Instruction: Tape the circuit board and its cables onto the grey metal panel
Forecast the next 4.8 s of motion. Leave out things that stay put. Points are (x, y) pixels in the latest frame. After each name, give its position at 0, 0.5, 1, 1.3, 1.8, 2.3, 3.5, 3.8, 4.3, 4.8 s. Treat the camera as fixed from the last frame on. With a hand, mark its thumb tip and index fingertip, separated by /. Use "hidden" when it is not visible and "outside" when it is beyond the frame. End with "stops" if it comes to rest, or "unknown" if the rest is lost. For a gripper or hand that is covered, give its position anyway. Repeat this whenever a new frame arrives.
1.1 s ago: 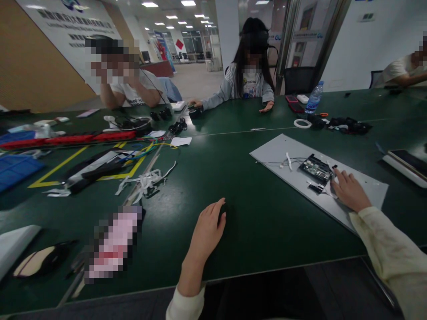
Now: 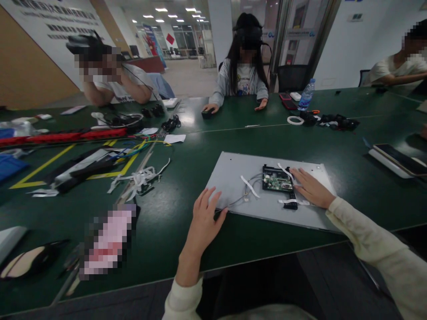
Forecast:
grey metal panel: (270, 188) (261, 190) (254, 196) (249, 199) (246, 199) stops
circuit board in black bracket with cables: (278, 180) (270, 183) (265, 188) (261, 189) (258, 189) (256, 189) stops
white tape strip: (292, 202) (286, 203) (283, 206) (280, 208) (278, 208) (275, 208) (274, 203) (274, 203) (274, 203) (281, 191)
white tape strip: (286, 172) (277, 172) (271, 175) (267, 176) (265, 176) stops
white tape strip: (250, 186) (242, 191) (238, 199) (235, 203) (232, 204) (231, 202) (226, 192) stops
left hand: (224, 209)/(223, 194) (227, 215)/(221, 197) (221, 227)/(213, 208) (218, 231)/(209, 212) (206, 227)/(202, 213) (214, 224)/(214, 210) (254, 209)/(258, 189) (256, 200)/(261, 182) stops
right hand: (297, 187)/(292, 171) (289, 187)/(283, 171) (283, 189)/(277, 172) unknown

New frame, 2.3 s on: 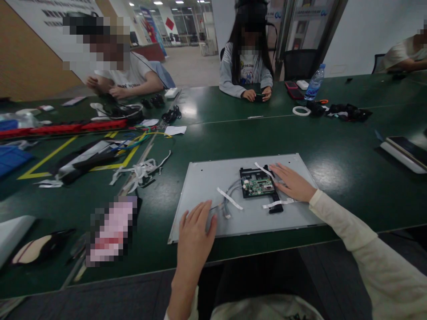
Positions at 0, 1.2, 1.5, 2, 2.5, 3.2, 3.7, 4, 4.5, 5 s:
white tape strip: (276, 204) (275, 198) (275, 198) (275, 198) (283, 185) (268, 189) (271, 188) (275, 193) stops
white tape strip: (230, 198) (224, 187) stops
left hand: (213, 218)/(213, 204) (254, 204)/(259, 183) (256, 194)/(262, 176) (255, 192)/(260, 176) (256, 192)/(259, 176) (256, 192)/(259, 176) (268, 188)/(272, 186) (267, 191)/(270, 192) (267, 195)/(268, 189) (266, 195)/(266, 190)
right hand: (276, 185)/(269, 168) (268, 171)/(260, 164) (268, 167)/(262, 165) (268, 165)/(261, 163) (271, 170)/(275, 178) (272, 181)/(268, 178) (276, 190)/(270, 186) (281, 193)/(277, 190) stops

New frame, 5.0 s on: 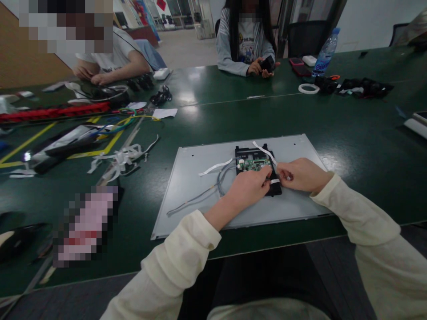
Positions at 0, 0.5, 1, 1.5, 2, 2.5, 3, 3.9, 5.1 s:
white tape strip: (216, 167) (216, 167) (216, 167) (216, 167) (216, 167) (216, 167) (216, 167) (216, 167) (233, 176)
left hand: (267, 182)/(267, 176) (260, 183)/(263, 175) (259, 186)/(265, 178) (259, 186)/(264, 181) (261, 186)/(264, 184) (256, 169)/(258, 166) (252, 153)/(260, 146) (252, 154)/(259, 147) (231, 182)/(226, 185)
right hand: (283, 178)/(284, 178) (291, 177)/(292, 176) (280, 150)/(279, 150) (265, 154)/(270, 153) (266, 153)/(270, 155) (269, 152)/(269, 151) (271, 153)/(268, 144) (276, 159)/(269, 143) (260, 170)/(247, 158)

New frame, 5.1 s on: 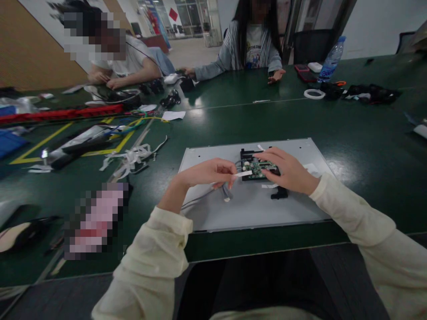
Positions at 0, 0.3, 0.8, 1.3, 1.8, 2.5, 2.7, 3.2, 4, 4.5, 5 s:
white tape strip: (242, 174) (245, 182) (238, 168) (226, 175) stops
left hand: (238, 181)/(233, 185) (242, 185)/(240, 189) (235, 167)/(231, 171) (223, 168)/(215, 174) (225, 169)/(216, 174) (222, 168)/(212, 174) (222, 169)/(211, 175) (221, 168)/(210, 174) (218, 171)/(218, 172) (213, 168)/(211, 171) (208, 163)/(207, 165)
right hand: (266, 171)/(253, 159) (259, 186)/(249, 183) (257, 182)/(250, 181) (236, 190)/(230, 187) (235, 194)/(231, 193) (236, 193)/(231, 192) (236, 193)/(231, 193) (236, 192)/(230, 190) (235, 196)/(232, 196) (235, 203)/(238, 203) (236, 235)/(217, 226)

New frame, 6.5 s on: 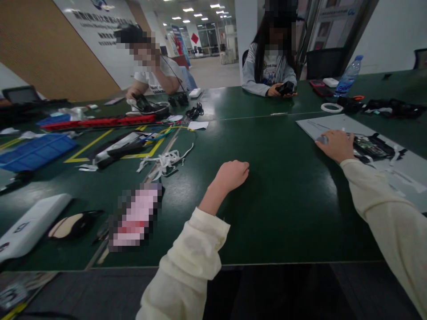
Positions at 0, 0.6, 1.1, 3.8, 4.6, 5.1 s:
grey metal panel: (370, 156) (377, 156) stops
circuit board in black bracket with cables: (372, 148) (381, 147) (380, 147) (387, 118) (292, 165) (291, 168)
white tape strip: (396, 160) (400, 158) (400, 156) hidden (371, 157) (371, 157)
white tape strip: hidden (344, 134) (344, 133) (353, 97) (253, 174) (257, 180)
left hand: (247, 170)/(245, 173) (247, 171)/(245, 173) (247, 171)/(246, 172) (249, 172)/(246, 173) (243, 151)/(242, 153) (255, 174)/(257, 176)
right hand: (318, 142)/(322, 137) (328, 150)/(335, 141) (331, 148)/(337, 143) (414, 128)/(411, 125) (301, 158)/(296, 151) (301, 160)/(296, 153)

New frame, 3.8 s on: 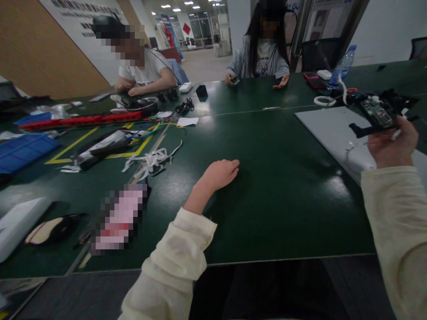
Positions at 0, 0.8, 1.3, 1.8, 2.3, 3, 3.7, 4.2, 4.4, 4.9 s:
circuit board in black bracket with cables: (377, 112) (280, 163) (279, 166) (278, 176) (277, 181) (269, 179) (268, 182) (268, 182) (265, 185) (266, 185)
white tape strip: hidden (359, 154) (359, 154) (359, 154) (359, 154) (359, 154) (356, 149) (260, 152) (227, 173) (229, 173)
white tape strip: hidden (292, 149) (291, 150) (286, 154) (283, 156) (282, 160) (279, 168) (282, 169) (278, 168) (278, 166)
white tape strip: (344, 90) (243, 172) (247, 178) (246, 197) (245, 205) (239, 195) (237, 197) stops
left hand: (237, 170)/(235, 171) (230, 149)/(230, 151) (242, 173)/(245, 175) (240, 193)/(244, 191) (239, 201)/(247, 197) (253, 165)/(250, 150) (253, 170)/(255, 163) (252, 170)/(255, 165) (250, 173)/(252, 171) (252, 170)/(255, 165)
right hand: (403, 122)/(400, 119) (290, 155)/(285, 148) (290, 157)/(285, 150) (287, 163)/(277, 155) (286, 167)/(275, 158) (282, 162)/(274, 157) (355, 147)/(361, 151) (268, 153)/(263, 159) (229, 167)/(231, 178) (241, 169)/(253, 175)

